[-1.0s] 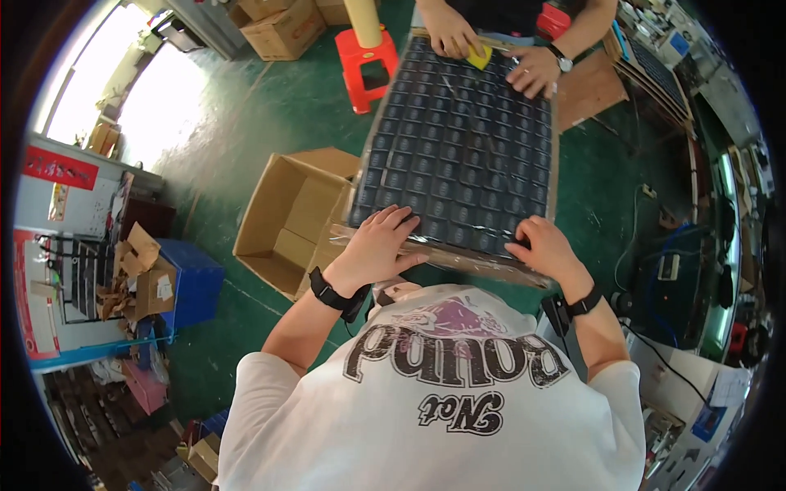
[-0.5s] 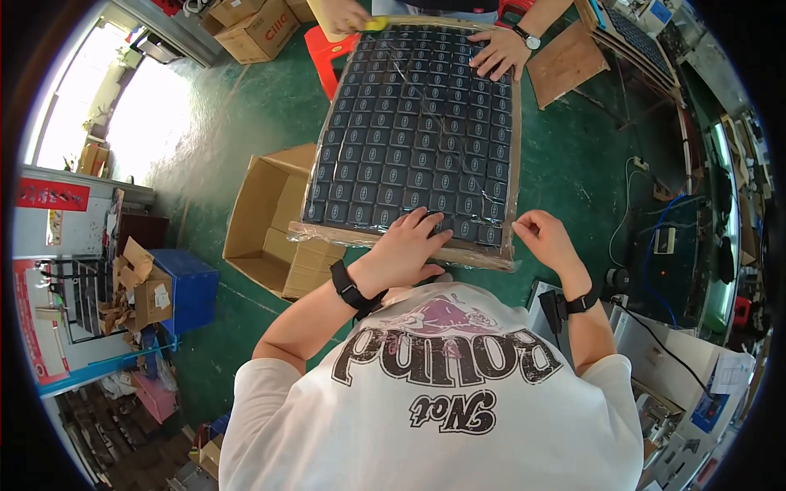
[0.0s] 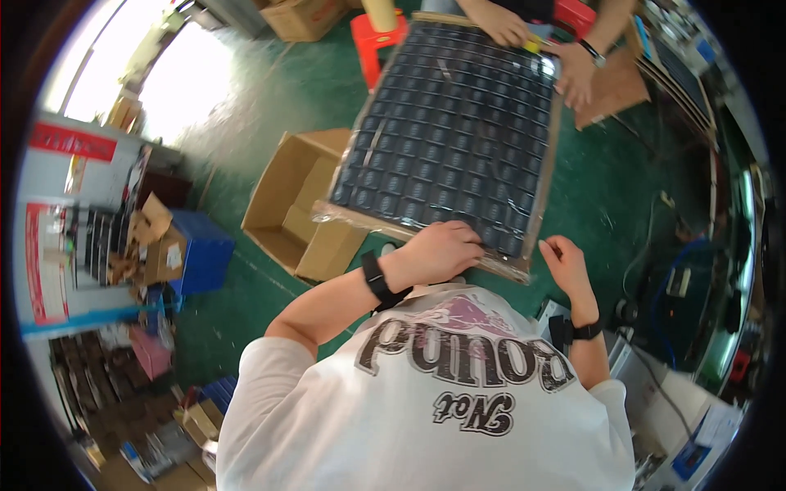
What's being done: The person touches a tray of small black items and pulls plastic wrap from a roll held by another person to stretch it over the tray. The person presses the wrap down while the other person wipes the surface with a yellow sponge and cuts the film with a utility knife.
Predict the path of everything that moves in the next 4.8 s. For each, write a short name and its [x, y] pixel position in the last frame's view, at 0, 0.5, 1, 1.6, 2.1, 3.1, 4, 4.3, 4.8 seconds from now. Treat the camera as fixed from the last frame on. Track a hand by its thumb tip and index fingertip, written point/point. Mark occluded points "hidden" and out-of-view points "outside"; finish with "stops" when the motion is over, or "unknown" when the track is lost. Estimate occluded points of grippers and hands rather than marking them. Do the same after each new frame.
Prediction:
left hand: [474, 265]/[479, 255] [493, 274]/[496, 266] [467, 276]/[480, 259] [445, 255]/[457, 241] [462, 268]/[482, 252] [481, 272]/[493, 260] [487, 264]/[492, 260] [489, 254]/[495, 251] [492, 240]/[500, 236]
right hand: [542, 246]/[547, 247] [546, 242]/[550, 246] [556, 257]/[560, 261] [566, 260]/[569, 265] [564, 260]/[567, 264] [562, 262]/[565, 265] [560, 261]/[563, 265] [558, 263]/[560, 265] [542, 241]/[540, 241]

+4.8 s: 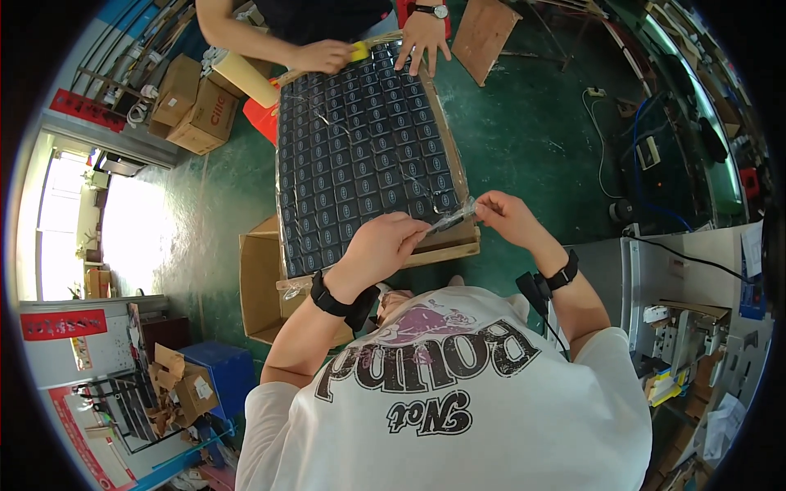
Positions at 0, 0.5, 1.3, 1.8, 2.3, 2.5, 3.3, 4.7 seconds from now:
plastic film sheet with black labels: [365, 156] [362, 154] [361, 153] [362, 155] [361, 154] [359, 156] [362, 156] [320, 122]
left hand: [420, 237]/[426, 230] [422, 241]/[430, 233] [421, 240]/[431, 232] [428, 246]/[436, 238] [431, 247]/[437, 240] [431, 250]/[440, 240] [305, 271]/[296, 261] [244, 235]/[238, 220]
right hand: [474, 208]/[475, 208] [471, 192]/[466, 193] [481, 192]/[474, 193] [475, 198]/[470, 196] [476, 213]/[468, 213] [479, 221]/[473, 225] [484, 232]/[493, 239] [451, 159]/[453, 156]

